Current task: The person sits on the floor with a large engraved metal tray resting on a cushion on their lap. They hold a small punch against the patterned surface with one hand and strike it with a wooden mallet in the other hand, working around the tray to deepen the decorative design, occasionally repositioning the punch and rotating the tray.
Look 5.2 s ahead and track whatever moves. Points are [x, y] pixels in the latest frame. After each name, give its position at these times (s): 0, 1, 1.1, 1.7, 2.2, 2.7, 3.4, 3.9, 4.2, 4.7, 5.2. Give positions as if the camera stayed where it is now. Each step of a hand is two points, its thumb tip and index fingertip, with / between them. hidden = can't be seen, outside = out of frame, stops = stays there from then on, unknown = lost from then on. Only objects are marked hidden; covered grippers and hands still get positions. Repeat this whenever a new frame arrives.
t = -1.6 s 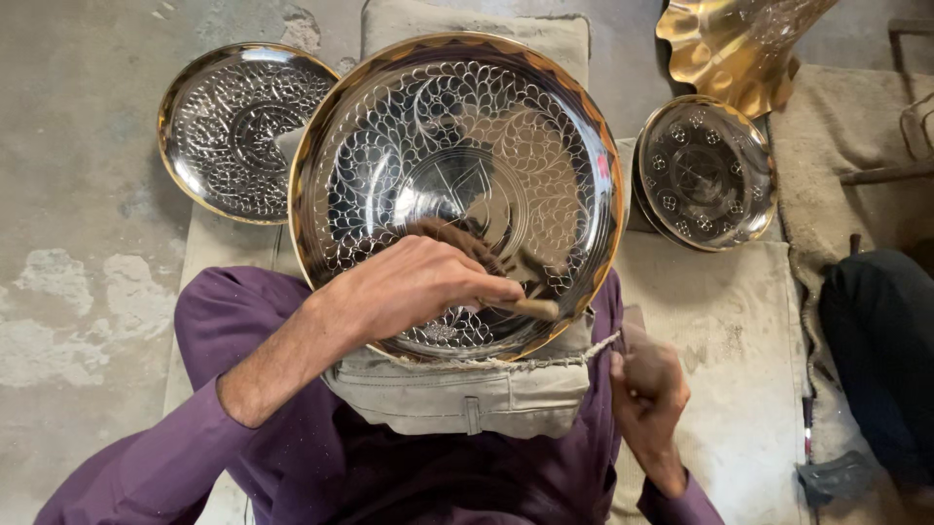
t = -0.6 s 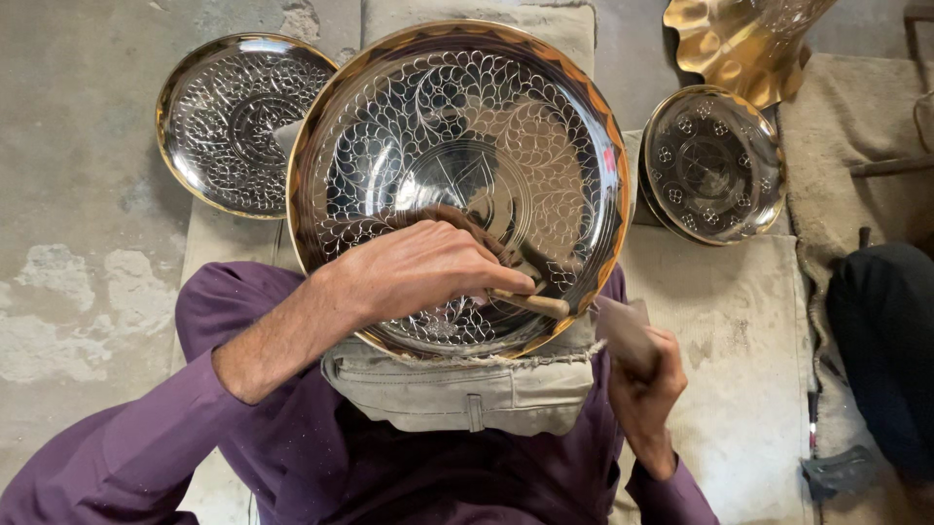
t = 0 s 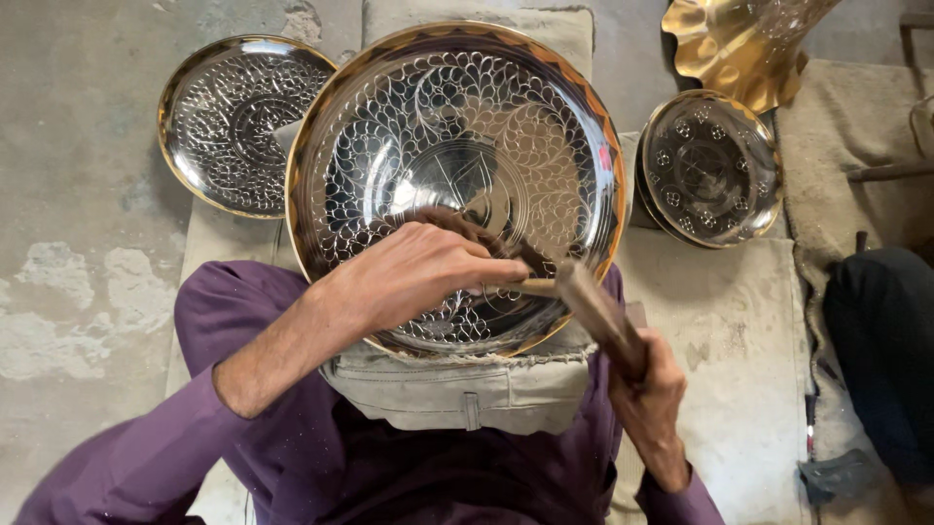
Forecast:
small metal punch: [525, 286] [452, 232] [440, 226] [416, 241] [420, 236] [430, 234] [436, 227] [453, 225] [462, 216] [496, 233] [458, 217]
flat wooden mallet: [601, 321] [595, 209] [587, 164] [538, 177] [548, 171] [521, 154] [572, 164] [616, 176] [621, 185] [647, 181] [629, 149]
left hand: [465, 274]/[525, 268] [448, 253]/[450, 209] [449, 264]/[440, 219] [447, 259]/[424, 252] [446, 262]/[427, 245] [454, 265]/[435, 234] [455, 256]/[438, 206] [463, 256]/[447, 204] [461, 256]/[456, 203] [471, 266]/[495, 214] [460, 256]/[458, 211]
right hand: [613, 357]/[628, 339] [653, 239]/[624, 172] [650, 232]/[621, 158] [615, 189]/[569, 139] [593, 174]/[521, 133] [606, 170]/[553, 124] [632, 196]/[602, 127] [644, 193]/[605, 140] [675, 206]/[633, 151] [685, 239]/[677, 161] [664, 233]/[655, 157]

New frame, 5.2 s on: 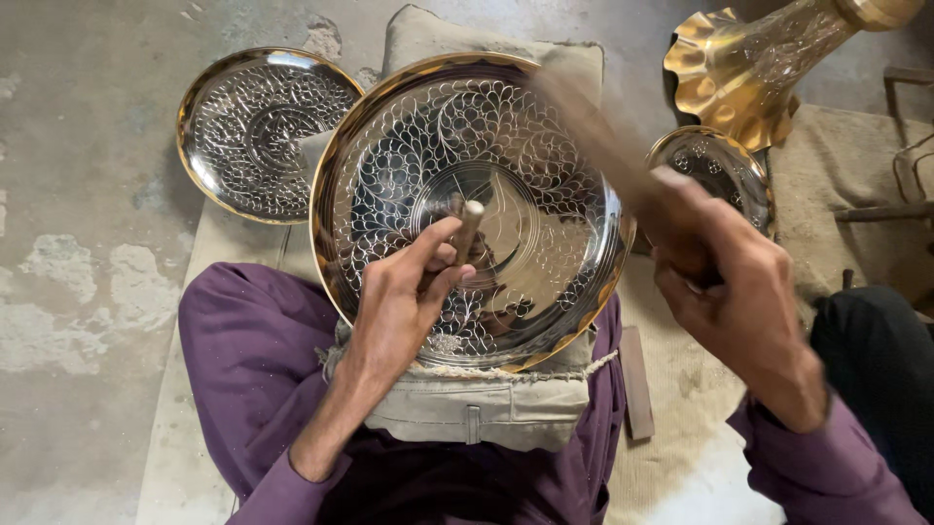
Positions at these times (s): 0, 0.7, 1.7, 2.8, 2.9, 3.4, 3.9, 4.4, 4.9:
small metal punch: [466, 233] [503, 270] [522, 314] [503, 274] [500, 274] [517, 296] [512, 296] [517, 299] [439, 264]
flat wooden mallet: [635, 178] [759, 294] [593, 332] [626, 286] [589, 293] [602, 322] [634, 338] [600, 334] [767, 331]
left hand: [465, 271]/[466, 227] [477, 304]/[510, 257] [480, 302]/[534, 298] [474, 305]/[501, 252] [477, 309]/[504, 257] [471, 315]/[520, 289] [476, 318]/[517, 282] [461, 300]/[521, 281] [446, 299]/[444, 254]
right hand: [665, 259]/[660, 186] [607, 370]/[625, 351] [609, 370]/[628, 346] [639, 340]/[662, 301] [632, 343]/[643, 308] [627, 369]/[646, 336] [617, 370]/[638, 334] [620, 374]/[638, 349] [645, 406]/[691, 346]

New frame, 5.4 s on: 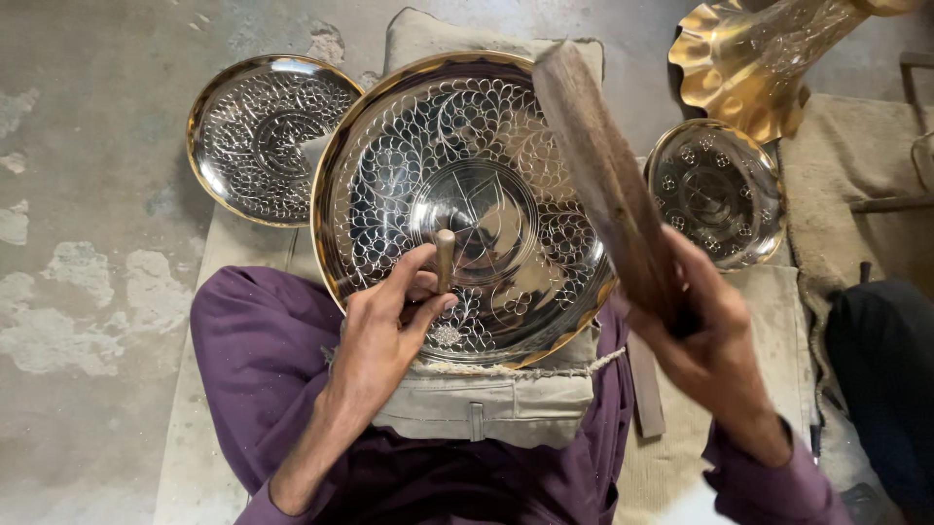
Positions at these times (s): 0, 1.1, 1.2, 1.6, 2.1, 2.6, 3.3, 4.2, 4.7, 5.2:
small metal punch: [444, 262] [420, 270] [421, 272] [412, 274] [424, 270] [451, 262] [454, 259] [447, 262] [423, 265] [496, 293]
flat wooden mallet: [613, 197] [539, 223] [549, 218] [516, 209] [550, 207] [566, 205] [607, 295] [573, 192] [600, 233] [661, 315]
left hand: [453, 303]/[439, 248] [442, 299]/[416, 260] [441, 299]/[417, 258] [438, 301]/[414, 277] [448, 300]/[422, 262] [457, 301]/[447, 252] [455, 298]/[455, 247] [456, 300]/[444, 254] [431, 275]/[431, 236] [464, 317]/[506, 284]
right hand: [624, 306]/[655, 229] [613, 254]/[563, 193] [609, 242]/[563, 187] [601, 241]/[543, 176] [611, 215]/[561, 170] [630, 262]/[613, 184] [643, 346]/[644, 284] [639, 256]/[632, 176] [646, 294]/[656, 224] [601, 414]/[627, 382]

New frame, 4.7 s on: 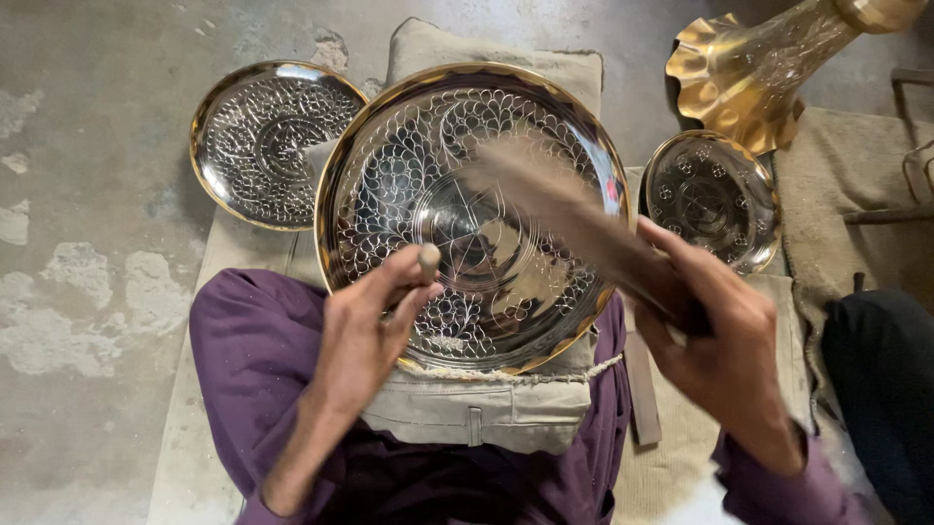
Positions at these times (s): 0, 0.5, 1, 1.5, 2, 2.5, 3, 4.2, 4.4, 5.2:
small metal punch: [423, 270] [495, 298] [493, 300] [453, 265] [452, 263] [478, 283] [500, 323] [491, 300] [483, 276] [473, 259]
flat wooden mallet: [598, 241] [658, 322] [574, 355] [571, 256] [551, 255] [566, 319] [592, 397] [634, 383] [577, 343] [591, 246]
left hand: [430, 280]/[431, 241] [463, 322]/[505, 290] [457, 324]/[492, 292] [443, 299]/[453, 259] [450, 292]/[451, 261] [456, 314]/[477, 267] [457, 334]/[503, 311] [458, 321]/[490, 281] [449, 304]/[480, 267] [451, 290]/[467, 245]
right hand: [643, 301]/[654, 232] [598, 421]/[624, 388] [583, 452]/[611, 386] [634, 327]/[635, 258] [637, 318]/[616, 242] [608, 409]/[621, 348] [559, 475]/[608, 428] [581, 436]/[625, 397] [583, 446]/[614, 380] [645, 309]/[639, 262]

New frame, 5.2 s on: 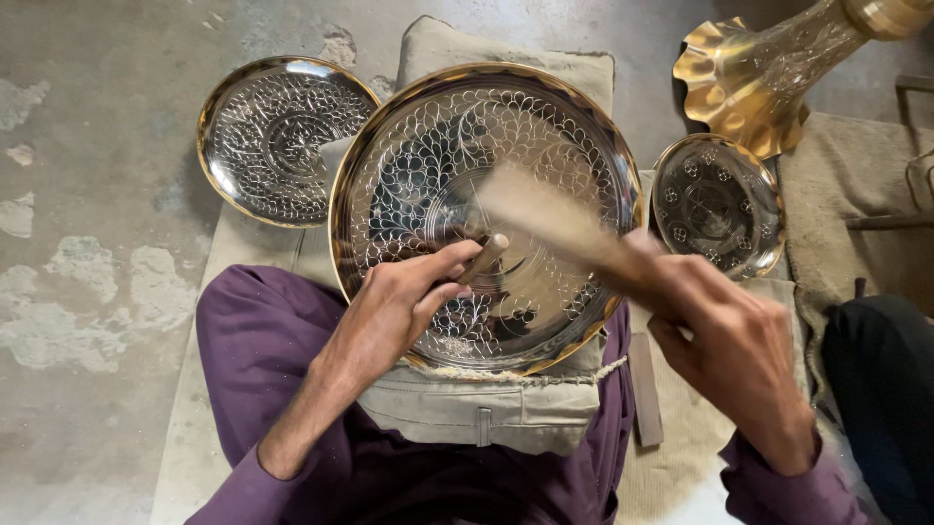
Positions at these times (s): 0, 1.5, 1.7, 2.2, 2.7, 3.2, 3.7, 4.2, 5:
small metal punch: [482, 260] [430, 264] [438, 260] [439, 261] [408, 281] [340, 269] [455, 222] [521, 231] [536, 239]
flat wooden mallet: [598, 248] [592, 233] [614, 241] [610, 236] [589, 251] [768, 367] [725, 345] [645, 285] [668, 229]
left hand: [459, 289]/[476, 245] [449, 285]/[429, 249] [452, 286]/[439, 246] [450, 292]/[441, 240] [424, 290]/[416, 260] [372, 305]/[322, 243] [464, 265]/[452, 201] [503, 265]/[518, 219] [513, 270]/[533, 223]
right hand: [652, 312]/[647, 264] [617, 230]/[561, 195] [638, 255]/[589, 204] [642, 250]/[613, 208] [666, 294]/[652, 228] [566, 385]/[585, 372] [619, 390]/[629, 388] [631, 363]/[657, 326] [688, 313]/[719, 238]

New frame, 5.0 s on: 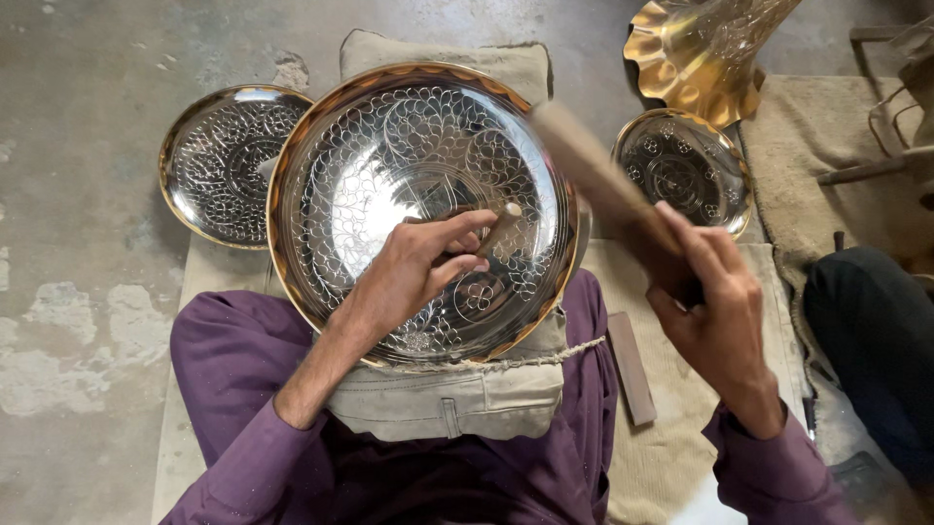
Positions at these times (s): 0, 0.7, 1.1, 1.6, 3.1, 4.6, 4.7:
small metal punch: [496, 230] [511, 237] [502, 237] [506, 253] [490, 238] [523, 327] [522, 322]
flat wooden mallet: [620, 204] [646, 193] [621, 251] [621, 242] [585, 211] [622, 380] [612, 352]
left hand: [478, 264]/[491, 216] [489, 272]/[509, 223] [480, 266]/[503, 222] [483, 285]/[510, 235] [476, 271]/[486, 225] [481, 310]/[531, 308] [478, 308]/[529, 304]
right hand: [654, 285]/[668, 206] [658, 288]/[666, 209] [662, 306]/[658, 239] [639, 309]/[664, 252] [640, 284]/[636, 202] [597, 343]/[612, 332] [602, 339]/[619, 331]

